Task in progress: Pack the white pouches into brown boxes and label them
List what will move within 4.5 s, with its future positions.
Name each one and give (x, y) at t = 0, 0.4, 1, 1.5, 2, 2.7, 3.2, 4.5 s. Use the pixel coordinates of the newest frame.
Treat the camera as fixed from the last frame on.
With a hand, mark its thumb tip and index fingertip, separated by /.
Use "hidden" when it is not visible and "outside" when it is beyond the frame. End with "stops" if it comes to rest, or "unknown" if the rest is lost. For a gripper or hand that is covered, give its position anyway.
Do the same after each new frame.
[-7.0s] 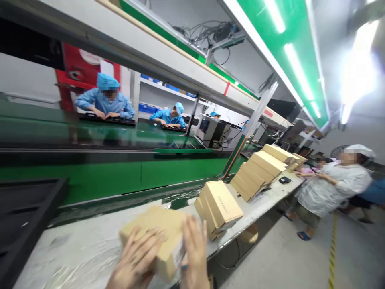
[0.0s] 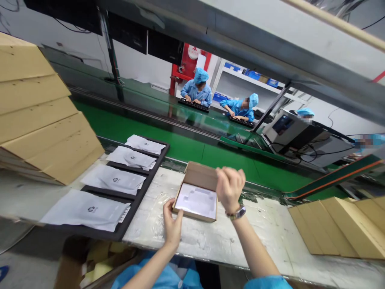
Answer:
white pouch: (87, 210) (87, 210) (87, 210) (87, 210) (87, 210) (87, 210) (87, 210) (117, 205)
white paper insert: (197, 201) (198, 198) (209, 192) (209, 191) (210, 190) (210, 191) (197, 196) (196, 197)
left hand: (180, 209)/(174, 200) (184, 192)/(188, 186) (181, 188)/(184, 182) (187, 196)/(187, 190) (182, 203)/(188, 197) (187, 197)/(190, 196) (172, 205)/(179, 203) (136, 212)/(133, 216)
right hand: (219, 180)/(214, 172) (196, 212)/(193, 207) (218, 201)/(216, 198) (220, 199)/(216, 197) (220, 199)/(217, 196) (221, 200)/(217, 197) (201, 209)/(195, 205) (165, 241)/(172, 209)

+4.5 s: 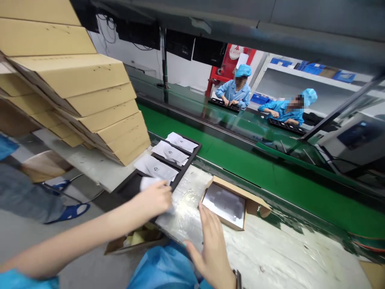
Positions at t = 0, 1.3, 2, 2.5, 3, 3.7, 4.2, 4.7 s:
white pouch: (155, 191) (238, 226) (221, 223) (217, 232) (224, 207) (220, 206) stops
left hand: (168, 202)/(166, 206) (232, 230)/(227, 233) (210, 219)/(205, 228) (208, 215)/(205, 224) (207, 204)/(204, 202) (219, 212)/(212, 196) stops
right hand: (192, 240)/(201, 210) (233, 238)/(237, 226) (228, 233)/(229, 231) (212, 236)/(215, 225) (234, 213)/(224, 202) unknown

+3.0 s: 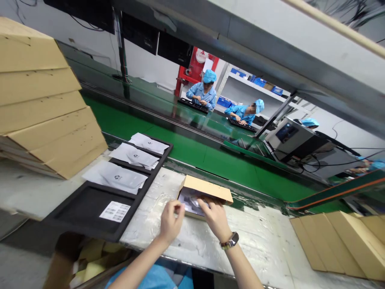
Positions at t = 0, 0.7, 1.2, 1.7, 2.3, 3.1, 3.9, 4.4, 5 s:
brown cardboard box: (200, 199) (200, 199) (199, 198) (200, 199) (200, 197) (199, 201) (205, 188) (206, 192) (196, 212)
left hand: (181, 205)/(177, 204) (193, 210)/(186, 196) (195, 211)/(186, 196) (195, 210)/(187, 196) (188, 203)/(176, 192) (177, 207)/(184, 189) (189, 175)/(193, 173) (191, 203)/(195, 190) (114, 213)/(121, 205)

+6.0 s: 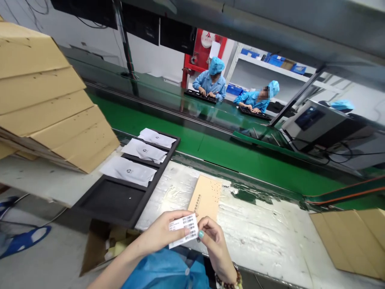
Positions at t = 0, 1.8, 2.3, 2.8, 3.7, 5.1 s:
brown cardboard box: (205, 201) (205, 201) (205, 201) (207, 203) (209, 215) (205, 212)
white barcode label: (183, 230) hidden hidden hidden (220, 222) (211, 214)
white label backing paper: hidden hidden hidden hidden (202, 240) (194, 235)

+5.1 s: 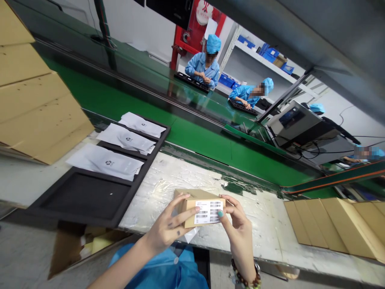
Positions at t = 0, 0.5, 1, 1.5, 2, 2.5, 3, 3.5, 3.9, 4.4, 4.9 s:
brown cardboard box: (200, 208) (200, 208) (200, 208) (199, 208) (199, 208) (199, 208) (197, 206) (199, 198) (199, 204) (204, 210) (201, 209)
white barcode label: (209, 211) (209, 212) (209, 212) (208, 212) (207, 212) (207, 212) (213, 214) (225, 177) (228, 190) (217, 214) (212, 212)
white label backing paper: (191, 234) (191, 234) (191, 234) (190, 234) (190, 235) (191, 234) (188, 233) outside hidden hidden hidden
left hand: (190, 224)/(193, 226) (190, 225)/(193, 226) (190, 224)/(194, 225) (190, 225)/(194, 225) (189, 224)/(195, 223) (186, 221)/(195, 223) (186, 220)/(195, 222) (45, 232)/(61, 224) outside/(70, 282) (197, 218)/(197, 191) (199, 225)/(193, 202)
right hand: (221, 212)/(220, 217) (221, 212)/(220, 217) (221, 212)/(220, 217) (220, 212)/(221, 218) (219, 214)/(218, 215) (221, 213)/(219, 215) (224, 213)/(221, 216) (198, 200)/(220, 190) (207, 209)/(225, 201) (228, 210)/(226, 216) (222, 209)/(222, 214)

